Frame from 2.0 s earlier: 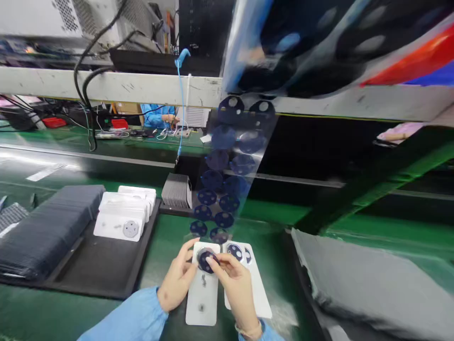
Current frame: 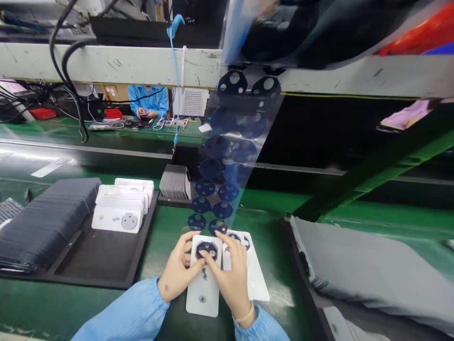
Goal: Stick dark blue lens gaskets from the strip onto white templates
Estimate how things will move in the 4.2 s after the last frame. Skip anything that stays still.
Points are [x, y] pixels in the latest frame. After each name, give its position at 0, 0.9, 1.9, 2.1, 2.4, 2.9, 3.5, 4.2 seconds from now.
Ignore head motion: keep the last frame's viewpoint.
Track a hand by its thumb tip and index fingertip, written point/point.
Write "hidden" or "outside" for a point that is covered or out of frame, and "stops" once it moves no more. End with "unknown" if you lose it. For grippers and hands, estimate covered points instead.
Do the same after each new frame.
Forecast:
white phone-back template: [204, 278] [199, 282] [200, 285] [200, 285] [198, 284] [199, 278] [245, 264] [249, 264]
white phone-back template: [116, 220] [116, 220] [116, 220] [116, 220] [116, 220] [116, 220] [112, 223] [101, 231]
dark blue lens gasket: [206, 252] [204, 254] [207, 258] [208, 258] [206, 258] [205, 252] [244, 242] [244, 242]
left hand: [208, 257]/[198, 235] [204, 253]/[197, 234] [204, 274]/[207, 240] [202, 273]/[206, 239] [200, 273]/[205, 240] [200, 264]/[201, 230] [128, 230]/[127, 210] [128, 217]/[126, 212]
right hand: [207, 250]/[219, 232] [215, 246]/[209, 239] [205, 264]/[207, 246] [204, 262]/[206, 248] [206, 264]/[204, 247] [211, 257]/[210, 238] [241, 236]/[255, 224] [236, 237]/[242, 224]

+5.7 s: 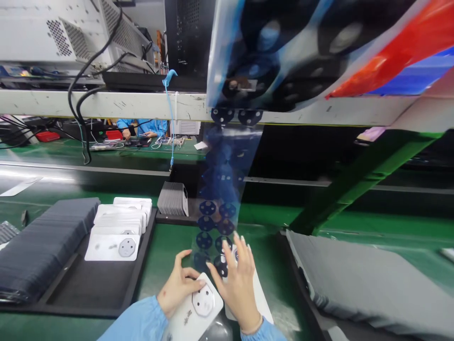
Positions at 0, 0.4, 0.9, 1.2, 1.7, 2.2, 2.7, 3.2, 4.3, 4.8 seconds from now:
white phone-back template: [190, 314] [192, 327] [189, 325] [191, 326] [191, 327] [185, 316] [191, 297] [191, 300] [203, 298] [202, 298]
dark blue lens gasket: [202, 261] [202, 276] [206, 273] [208, 270] [207, 272] [206, 274] [213, 260] [199, 267] stops
clear strip of blue gaskets: [223, 191] [223, 187] [226, 187] [228, 185] [225, 185] [224, 184] [221, 181] stops
left hand: [207, 281]/[193, 254] [212, 307]/[206, 265] [210, 306]/[207, 272] [209, 308]/[206, 268] [214, 310]/[206, 273] [204, 287]/[195, 249] [191, 257]/[184, 245] [193, 261]/[190, 252] [197, 265]/[196, 253] [198, 266]/[197, 254]
right hand: [214, 262]/[224, 242] [210, 270]/[203, 255] [210, 271]/[209, 270] [210, 270]/[209, 263] [214, 270]/[209, 270] [205, 279]/[212, 277] [214, 262]/[221, 260] [206, 269]/[210, 266] stops

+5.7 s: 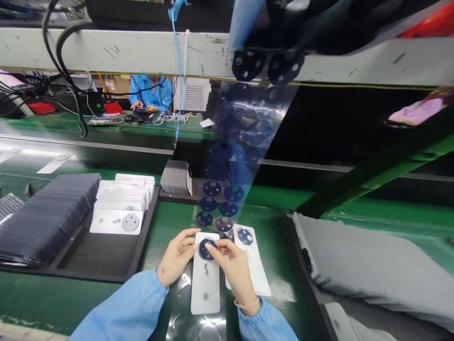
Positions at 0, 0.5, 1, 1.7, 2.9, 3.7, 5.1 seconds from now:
white phone-back template: [206, 274] [207, 274] [206, 274] [208, 274] [212, 267] [215, 283] [207, 256]
dark blue lens gasket: [208, 249] [208, 248] [208, 249] [208, 247] [206, 243] [213, 254] [200, 234]
left hand: [202, 244]/[200, 231] [203, 244]/[201, 232] [202, 245]/[201, 233] [204, 248]/[201, 233] [201, 247]/[196, 232] [208, 258]/[205, 240] [193, 237]/[187, 226]
right hand: [208, 244]/[211, 246] [209, 243]/[212, 247] [209, 244]/[213, 247] [208, 246]/[213, 245] [209, 244]/[210, 230] [203, 250]/[216, 252] [199, 256]/[216, 226]

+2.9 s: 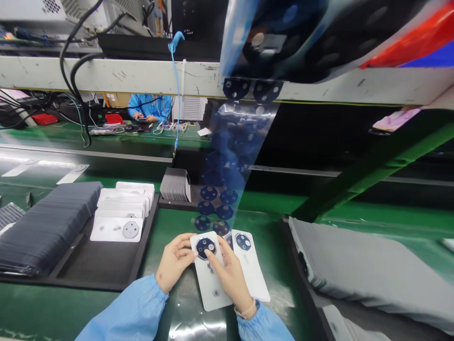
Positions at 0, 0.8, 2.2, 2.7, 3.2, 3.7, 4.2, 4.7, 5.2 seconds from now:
white phone-back template: [211, 272] [215, 287] [206, 261] [250, 255] [246, 262] [252, 266] stops
white phone-back template: [116, 229] [116, 229] [116, 229] [116, 229] [116, 231] [108, 237] [169, 266] [186, 280] [185, 255]
dark blue lens gasket: [206, 248] [212, 259] [199, 240] [247, 230] [243, 236] stops
dark blue lens gasket: hidden hidden hidden [217, 247] [217, 247] [217, 247] [216, 251] [223, 257] [221, 250]
left hand: [200, 252]/[196, 238] [207, 263]/[204, 246] [193, 243]/[186, 232] [152, 220]/[153, 216] [128, 239]/[123, 220] [129, 222]/[122, 220] [176, 228]/[175, 226] [199, 244]/[198, 243] [180, 229]/[177, 231]
right hand: [208, 249]/[209, 235] [202, 255]/[215, 257] [199, 262]/[214, 232] [238, 239]/[255, 227] [234, 241]/[242, 231] [236, 241]/[241, 226] [214, 255]/[216, 236] [222, 249]/[214, 251] [224, 250]/[227, 248]

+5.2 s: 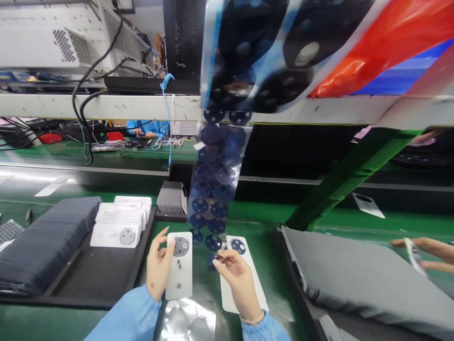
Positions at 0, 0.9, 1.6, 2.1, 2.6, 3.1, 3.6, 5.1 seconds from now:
white phone-back template: [179, 266] [207, 286] [206, 285] [208, 285] [208, 288] [207, 294] [208, 290] [211, 300]
dark blue lens gasket: [215, 260] [205, 262] [205, 262] [205, 263] [205, 263] [202, 266] [199, 266] [206, 274]
left hand: [175, 240]/[172, 243] [199, 261]/[193, 255] [200, 261]/[193, 255] [200, 262]/[193, 256] [200, 262]/[192, 258] [199, 262]/[193, 254] [198, 263]/[188, 259] [205, 272]/[202, 259]
right hand: [216, 260]/[220, 258] [205, 260]/[211, 261] [205, 259]/[210, 259] [205, 259]/[210, 259] [204, 260]/[209, 260] [203, 262]/[205, 262] [204, 262]/[202, 264] [207, 263]/[204, 260]

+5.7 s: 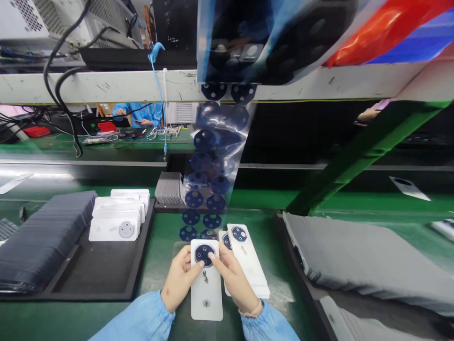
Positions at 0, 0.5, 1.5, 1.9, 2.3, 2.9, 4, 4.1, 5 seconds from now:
white phone-back template: [206, 280] [209, 282] [246, 280] [244, 267] [254, 276] stops
white phone-back template: [113, 229] [113, 229] [112, 231] [103, 238] [109, 230] [161, 279] [178, 296] [178, 297] [193, 270]
dark blue lens gasket: [205, 256] [206, 255] [239, 251] [239, 239] hidden hidden [240, 251] stops
dark blue lens gasket: hidden hidden [214, 240] [214, 240] [214, 240] [220, 239] [215, 253] [215, 255] [209, 253]
clear strip of blue gaskets: [212, 168] [212, 168] [212, 168] [212, 168] [212, 168] [217, 174] [220, 173] [220, 173] [220, 170]
left hand: [207, 260]/[204, 251] [203, 254]/[205, 250] [134, 233]/[126, 219] [129, 232]/[119, 222] [116, 220]/[106, 213] [171, 233]/[170, 226] [199, 267]/[206, 255] [199, 266]/[206, 255] [189, 245]/[185, 227]
right hand: [211, 252]/[205, 244] [202, 258]/[206, 249] [241, 236]/[248, 225] [236, 239]/[241, 227] [234, 241]/[235, 226] [218, 242]/[225, 227] [211, 251]/[209, 248] [210, 251]/[210, 251] [212, 250]/[217, 252]

